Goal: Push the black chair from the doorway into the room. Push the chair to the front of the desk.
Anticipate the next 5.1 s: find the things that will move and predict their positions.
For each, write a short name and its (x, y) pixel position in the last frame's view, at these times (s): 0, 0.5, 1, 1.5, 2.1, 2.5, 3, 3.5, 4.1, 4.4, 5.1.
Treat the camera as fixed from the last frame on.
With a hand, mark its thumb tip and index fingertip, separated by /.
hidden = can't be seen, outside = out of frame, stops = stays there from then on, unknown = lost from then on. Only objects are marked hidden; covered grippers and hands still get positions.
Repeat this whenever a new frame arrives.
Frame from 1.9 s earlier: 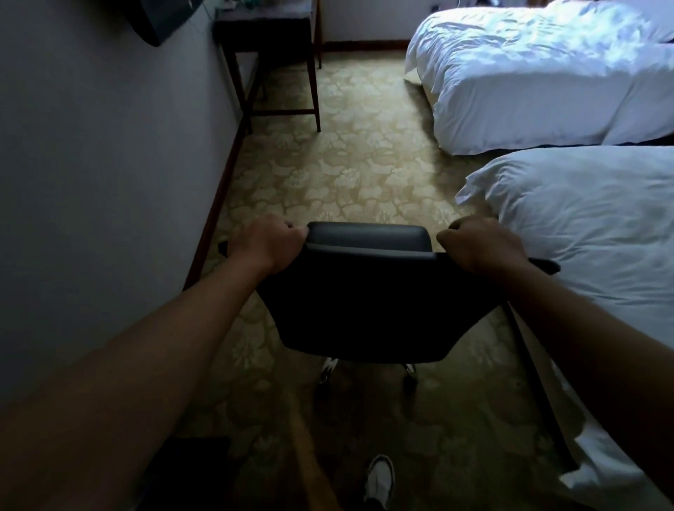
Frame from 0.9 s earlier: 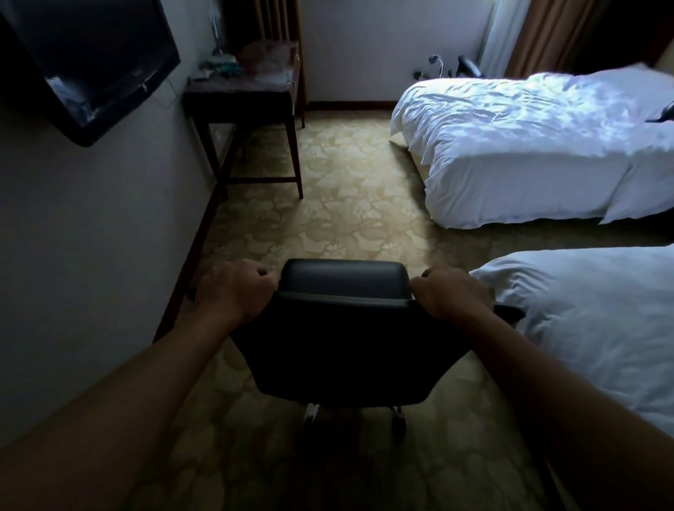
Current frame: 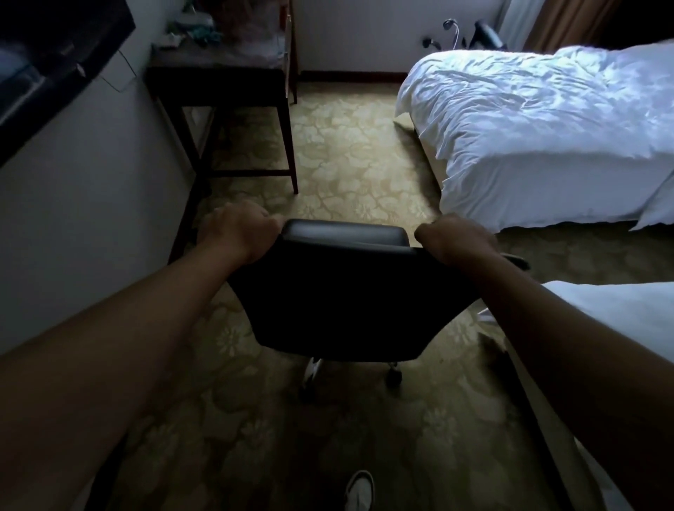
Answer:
black office chair: (342, 293) (347, 209) (311, 158) (301, 123) (337, 79) (366, 78) (379, 82) (404, 68) (438, 44) (444, 41) (434, 19)
left hand: (281, 215)/(268, 239) (285, 156)/(275, 175) (268, 108)/(259, 129) (268, 70)/(265, 87) (296, 37)/(291, 52) (341, 42)/(335, 55) (353, 40)/(350, 55) (392, 33)/(386, 50) (432, 15)/(430, 34) (436, 13)/(436, 29) outside/(439, 17)
right hand: (421, 231)/(433, 238) (401, 174)/(408, 188) (376, 123)/(377, 136) (363, 78)/(366, 93) (376, 36)/(379, 50) (413, 47)/(418, 59) (425, 39)/(428, 49) (447, 31)/(446, 43) (455, 6)/(456, 17) (458, 7)/(458, 15) outside

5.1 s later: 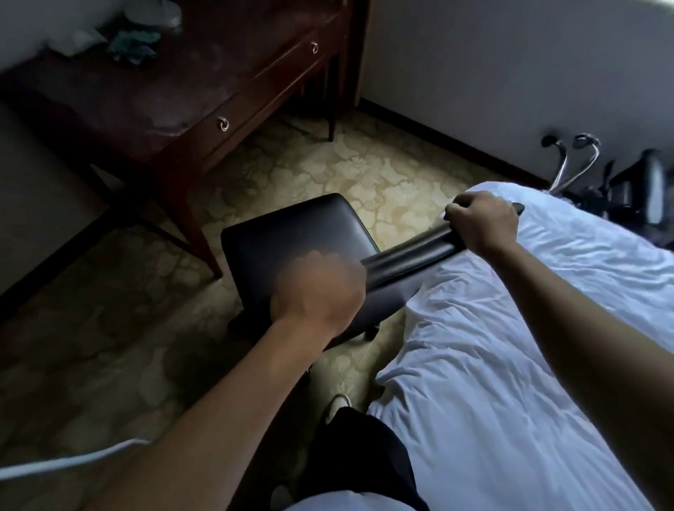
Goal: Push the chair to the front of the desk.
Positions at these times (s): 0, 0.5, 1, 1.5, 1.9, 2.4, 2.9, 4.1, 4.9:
black office chair: (342, 261) (388, 207) (365, 158) (366, 85) (389, 71) (405, 58) (389, 49) (270, 48) (256, 56)
left hand: (354, 256)/(336, 277) (448, 240)/(421, 246) (419, 185)/(398, 175) (397, 118)/(381, 116) (413, 76)/(400, 93) (411, 62)/(409, 88) (388, 55)/(391, 79) (212, 25)/(219, 48) (203, 24)/(208, 46)
right hand: (453, 205)/(453, 215) (421, 213)/(442, 222) (399, 158)/(416, 168) (380, 104)/(383, 108) (417, 79)/(406, 91) (441, 55)/(408, 71) (416, 63)/(405, 57) (259, 26)/(259, 19) (254, 34)/(258, 23)

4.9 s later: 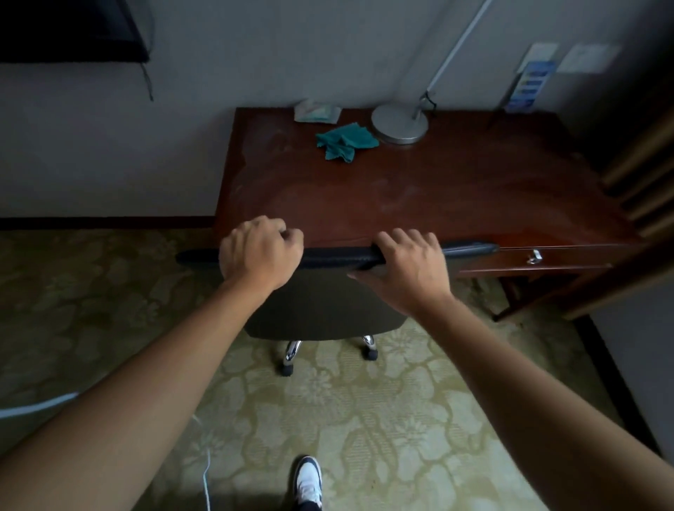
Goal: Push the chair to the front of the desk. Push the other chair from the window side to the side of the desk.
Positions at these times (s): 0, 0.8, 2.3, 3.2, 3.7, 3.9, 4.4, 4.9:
black office chair: (326, 295) (320, 275) hidden hidden hidden hidden hidden hidden
left hand: (289, 227)/(280, 247) (311, 257)/(291, 239) outside unknown
right hand: (353, 271)/(382, 256) (348, 246)/(369, 234) outside unknown

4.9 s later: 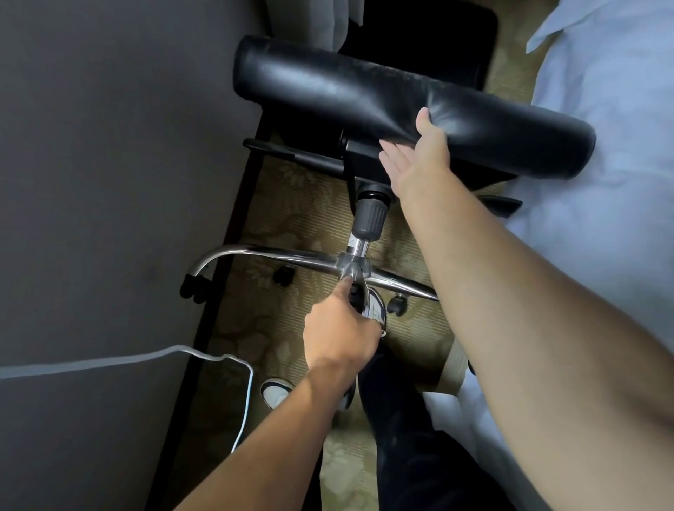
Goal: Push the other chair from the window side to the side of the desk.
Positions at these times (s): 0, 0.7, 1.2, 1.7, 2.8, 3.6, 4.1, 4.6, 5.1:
black office chair with worn seat: (390, 148) (380, 183) (365, 239) (364, 288) (339, 373) (350, 397) (351, 406) outside outside
left hand: (363, 321)/(354, 271) (347, 404)/(325, 353) (327, 487)/(309, 427) (319, 506)/(298, 461) outside outside outside outside unknown
right hand: (411, 108)/(396, 139) (368, 199)/(368, 217) (323, 342)/(343, 340) (297, 457)/(317, 413) outside outside outside outside unknown

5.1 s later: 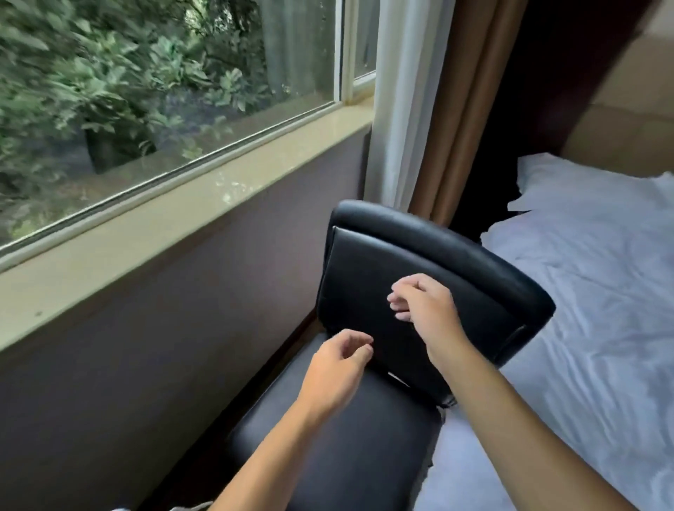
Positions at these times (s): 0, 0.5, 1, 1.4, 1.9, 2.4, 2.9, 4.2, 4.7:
black office chair with worn seat: (390, 363) (379, 326) (378, 340) (365, 382) (330, 508) outside outside outside outside
left hand: (369, 348)/(377, 344) (509, 296)/(494, 261) (539, 314)/(529, 276) (543, 343)/(533, 333) (509, 465)/(473, 461) outside outside outside (324, 448)/outside
right hand: (397, 287)/(392, 291) (420, 212)/(413, 221) (411, 227)/(402, 232) (400, 271)/(390, 264) (346, 395)/(331, 372) outside outside outside (226, 445)/outside

